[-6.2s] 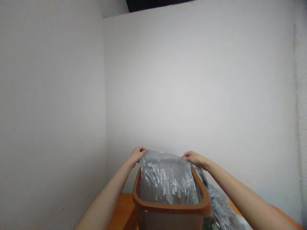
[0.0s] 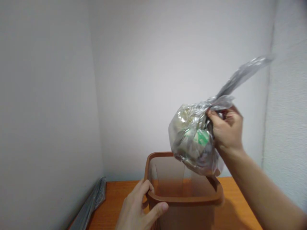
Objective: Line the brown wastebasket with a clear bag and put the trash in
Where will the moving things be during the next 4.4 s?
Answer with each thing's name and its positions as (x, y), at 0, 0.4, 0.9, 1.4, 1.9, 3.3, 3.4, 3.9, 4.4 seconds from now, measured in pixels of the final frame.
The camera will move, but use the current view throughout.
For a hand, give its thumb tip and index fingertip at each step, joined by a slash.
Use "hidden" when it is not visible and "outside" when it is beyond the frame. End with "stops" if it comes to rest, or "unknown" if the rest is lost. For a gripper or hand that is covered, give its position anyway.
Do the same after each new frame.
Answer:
clear bag filled with trash: (196, 139) (174, 176) (183, 181) stops
left hand: (162, 203)/(154, 201) (159, 198)/(144, 174) (167, 158)/(168, 159) (169, 162)/(170, 167) (165, 161)/(166, 164) (171, 160)/(169, 166) (169, 157)/(167, 165) (150, 155)/(150, 162) (161, 164)/(163, 164)
right hand: (208, 111)/(209, 109) (173, 157)/(171, 156) (181, 155)/(176, 144) (190, 159)/(193, 163) (186, 164)/(185, 165) (195, 176)/(188, 163) (192, 165)/(189, 163) (230, 155)/(224, 156) (207, 164)/(197, 159)

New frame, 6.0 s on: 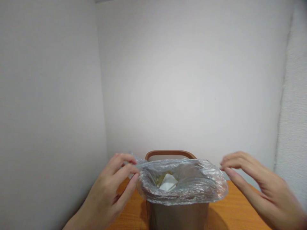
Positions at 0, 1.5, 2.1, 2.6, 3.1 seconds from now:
clear bag filled with trash: (177, 182) (170, 175) (173, 181) stops
left hand: (132, 179)/(136, 180) (138, 160)/(138, 162) (160, 209)/(164, 213) unknown
right hand: (226, 176)/(223, 175) (216, 174)/(213, 168) (221, 196)/(221, 197) (206, 212)/(202, 207) (218, 199)/(213, 195)

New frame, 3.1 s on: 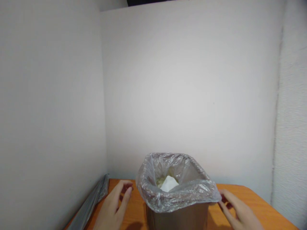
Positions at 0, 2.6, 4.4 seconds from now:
clear bag filled with trash: (174, 183) (171, 175) (172, 173)
left hand: (132, 189)/(133, 189) (147, 151)/(150, 159) (134, 172)/(146, 161)
right hand: (218, 202)/(213, 199) (187, 159)/(190, 165) (230, 184)/(210, 161)

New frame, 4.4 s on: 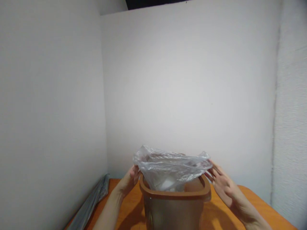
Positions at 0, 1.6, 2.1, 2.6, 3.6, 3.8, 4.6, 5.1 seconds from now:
clear bag filled with trash: (170, 172) outside (175, 207) (176, 190) (169, 182) (169, 183) (164, 188) (198, 120)
brown wastebasket: (174, 199) (174, 199) (174, 199) (174, 199) (174, 199) (174, 199) (173, 199) (171, 194)
right hand: (226, 182)/(208, 160) (174, 190)/(173, 174) unknown

